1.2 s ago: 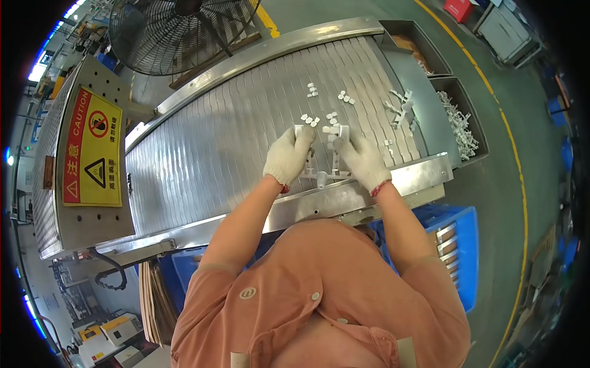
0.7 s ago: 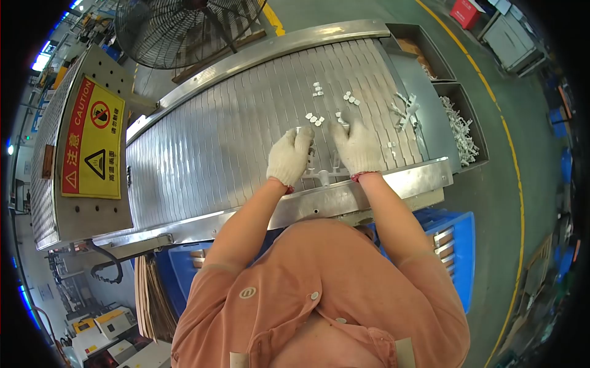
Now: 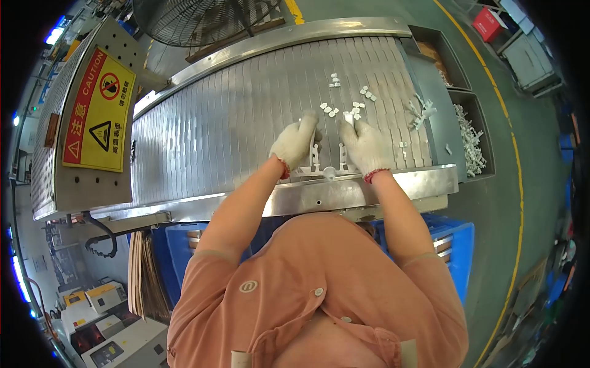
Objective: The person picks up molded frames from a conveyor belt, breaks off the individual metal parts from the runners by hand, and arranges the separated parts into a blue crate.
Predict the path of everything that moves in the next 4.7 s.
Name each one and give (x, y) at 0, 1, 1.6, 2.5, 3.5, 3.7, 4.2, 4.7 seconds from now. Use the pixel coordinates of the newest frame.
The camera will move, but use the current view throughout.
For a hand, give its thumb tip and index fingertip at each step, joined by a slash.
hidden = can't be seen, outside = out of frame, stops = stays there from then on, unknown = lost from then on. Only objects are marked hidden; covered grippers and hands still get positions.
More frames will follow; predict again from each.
L-shaped metal handle: (306, 129) (197, 280) (205, 273) (204, 270) hidden hidden hidden hidden
L-shaped metal handle: (348, 123) (337, 137) (286, 156) (302, 159) (330, 157) (331, 142) (463, 175) (449, 252)
branched metal casting runner: (329, 171) (358, 142) (313, 161) (320, 166) (323, 182) (327, 169) (290, 163) (358, 104)
bunch of small metal scraps: (346, 103) (346, 103) (346, 103) (346, 103) (346, 103) (346, 103) (346, 103) (373, 108)
left hand: (314, 114)/(317, 138) (205, 267)/(216, 271) (224, 263)/(232, 264) (219, 263)/(222, 268) (317, 159)/(305, 166) (327, 155)/(304, 161) (289, 147)/(279, 145) (372, 108)/(354, 112)
right hand: (343, 123)/(352, 139) (322, 105)/(330, 118) (266, 129)/(281, 140) (291, 129)/(300, 137) (331, 140)/(329, 150) (329, 129)/(338, 141) (478, 156)/(462, 163) (468, 248)/(450, 243)

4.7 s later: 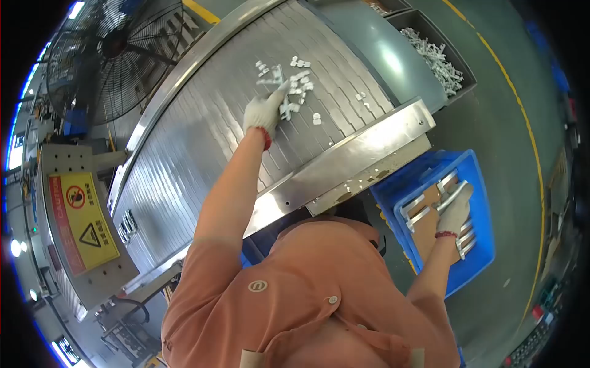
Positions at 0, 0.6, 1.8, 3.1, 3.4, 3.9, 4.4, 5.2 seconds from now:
L-shaped metal handle: (452, 196) (460, 217) (422, 234) (424, 229) (424, 229) (424, 229) (424, 229) hidden
branched metal casting runner: (279, 88) (401, 64) hidden hidden hidden hidden hidden hidden
bunch of small metal scraps: (299, 83) (405, 67) hidden hidden hidden hidden hidden hidden
left hand: (290, 87)/(281, 98) (284, 67)/(257, 57) (394, 85)/(385, 61) (363, 153)/(358, 126) (309, 196)/(293, 173) (290, 237)/(266, 219) (393, 286)/(378, 271) (495, 224)/(482, 213)
right hand: (472, 184)/(451, 184) (478, 208)/(462, 205) (433, 225)/(426, 233) (446, 234)/(441, 233) (452, 241)/(445, 241) (458, 286)/(458, 278) (429, 339)/(426, 335) (452, 333)/(445, 333)

